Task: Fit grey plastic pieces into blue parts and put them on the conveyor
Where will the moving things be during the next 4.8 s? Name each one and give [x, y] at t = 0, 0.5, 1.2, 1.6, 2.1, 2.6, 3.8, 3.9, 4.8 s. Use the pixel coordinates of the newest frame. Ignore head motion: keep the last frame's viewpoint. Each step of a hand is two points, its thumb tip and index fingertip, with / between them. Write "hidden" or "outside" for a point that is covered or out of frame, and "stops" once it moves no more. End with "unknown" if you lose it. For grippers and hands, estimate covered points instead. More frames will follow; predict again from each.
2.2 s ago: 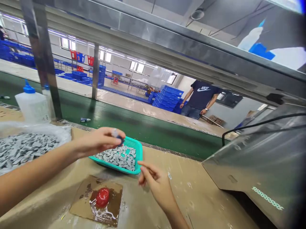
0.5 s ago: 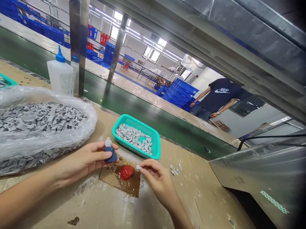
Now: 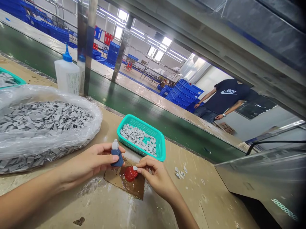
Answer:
blue part with grey tip: [116, 155] [116, 155] [119, 156] [126, 171] [124, 173] [118, 149] [129, 106] [122, 107] [110, 101]
blue part with grey tip: [208, 151] [208, 151] [208, 151] [208, 151] [208, 151] [208, 151] [208, 151] [208, 151] [226, 127]
left hand: [120, 156]/[125, 152] [120, 156]/[126, 152] [123, 161]/[127, 155] [130, 179]/[123, 172] [131, 182]/[121, 178] [125, 154]/[130, 146] [133, 111]/[130, 111] [128, 110]/[124, 110] [177, 124]/[175, 124]
right hand: [137, 167]/[135, 169] [137, 166]/[135, 169] [141, 165]/[137, 168] [139, 169]/[137, 167] [131, 174]/[130, 174] [126, 178]/[121, 155] [146, 139]/[147, 142] [147, 140]/[148, 144] [180, 158]/[176, 155]

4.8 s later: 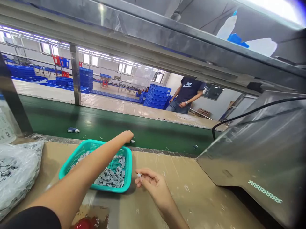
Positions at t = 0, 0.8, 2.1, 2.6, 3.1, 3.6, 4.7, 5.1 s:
blue part with grey tip: [131, 141] [13, 211] [14, 227] outside outside [32, 185] [84, 128] [72, 130]
small grey plastic piece: [139, 175] outside outside [83, 223] outside hidden hidden hidden
small grey plastic piece: hidden hidden hidden hidden hidden hidden [124, 163] [142, 193]
left hand: [139, 132]/[139, 132] [38, 192]/[49, 185] [40, 221]/[52, 202] outside/[53, 224] outside [37, 180]/[46, 174] [80, 134]/[87, 130] [95, 126]/[95, 126]
right hand: [136, 178]/[135, 173] outside outside outside outside [57, 219]/[55, 185] [125, 164]/[122, 160] [143, 196]/[140, 185]

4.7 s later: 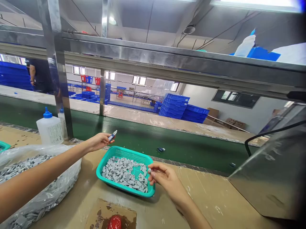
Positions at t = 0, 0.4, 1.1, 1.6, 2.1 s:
blue part with grey tip: [112, 136] [103, 137] [88, 139] stops
blue part with grey tip: [161, 149] [161, 149] [147, 152] hidden outside
small grey plastic piece: [150, 170] [170, 201] [146, 225] outside [128, 228]
left hand: [110, 141]/[115, 138] [119, 135]/[119, 135] [146, 143]/[145, 142] [103, 201]/[109, 186] outside/[102, 220]
right hand: [151, 171]/[148, 167] [171, 203]/[167, 194] [153, 228]/[146, 225] outside outside

